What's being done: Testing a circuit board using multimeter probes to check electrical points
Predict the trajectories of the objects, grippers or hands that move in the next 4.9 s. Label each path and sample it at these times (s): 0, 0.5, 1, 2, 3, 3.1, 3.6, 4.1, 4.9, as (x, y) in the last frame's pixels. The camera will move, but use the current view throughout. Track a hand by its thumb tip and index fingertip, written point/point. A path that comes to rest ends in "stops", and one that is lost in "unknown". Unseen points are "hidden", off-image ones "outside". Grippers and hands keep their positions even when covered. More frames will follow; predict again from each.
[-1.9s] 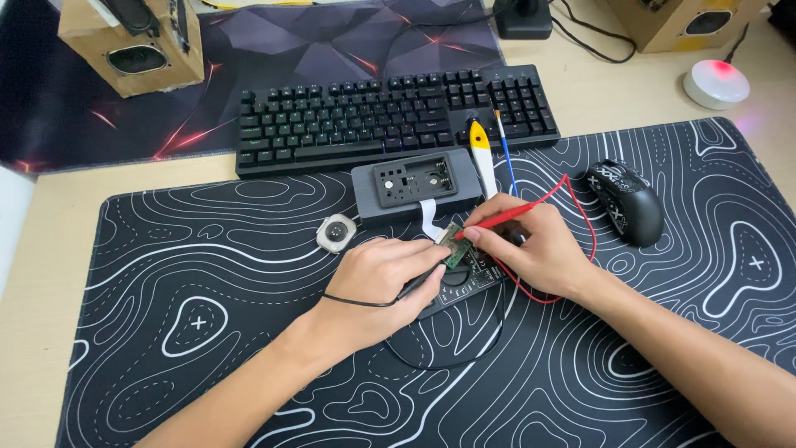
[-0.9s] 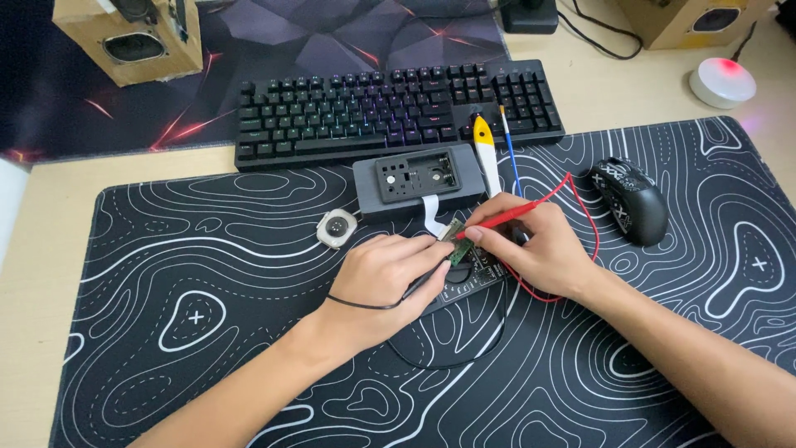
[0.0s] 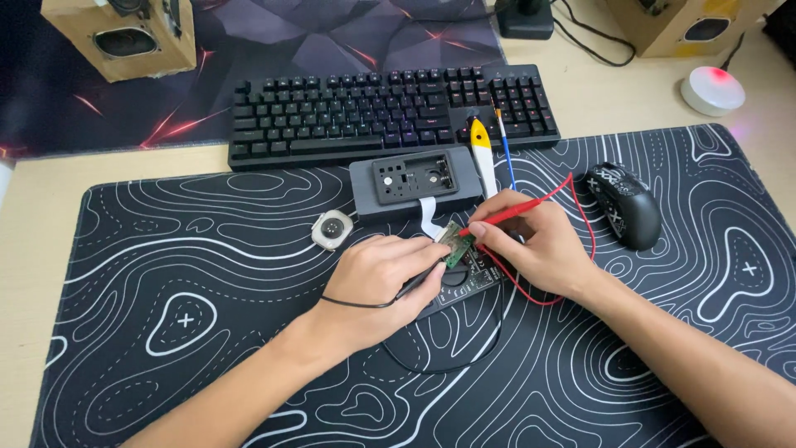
red multimeter probe: (504, 215) (574, 164) (595, 145) (506, 228) (505, 230) (507, 228) stops
right hand: (474, 228)/(470, 220) (535, 165)/(531, 174) (566, 143)/(562, 173) (478, 237)/(477, 224) (476, 237)/(477, 225) (477, 236)/(479, 224) (478, 235)/(474, 220) stops

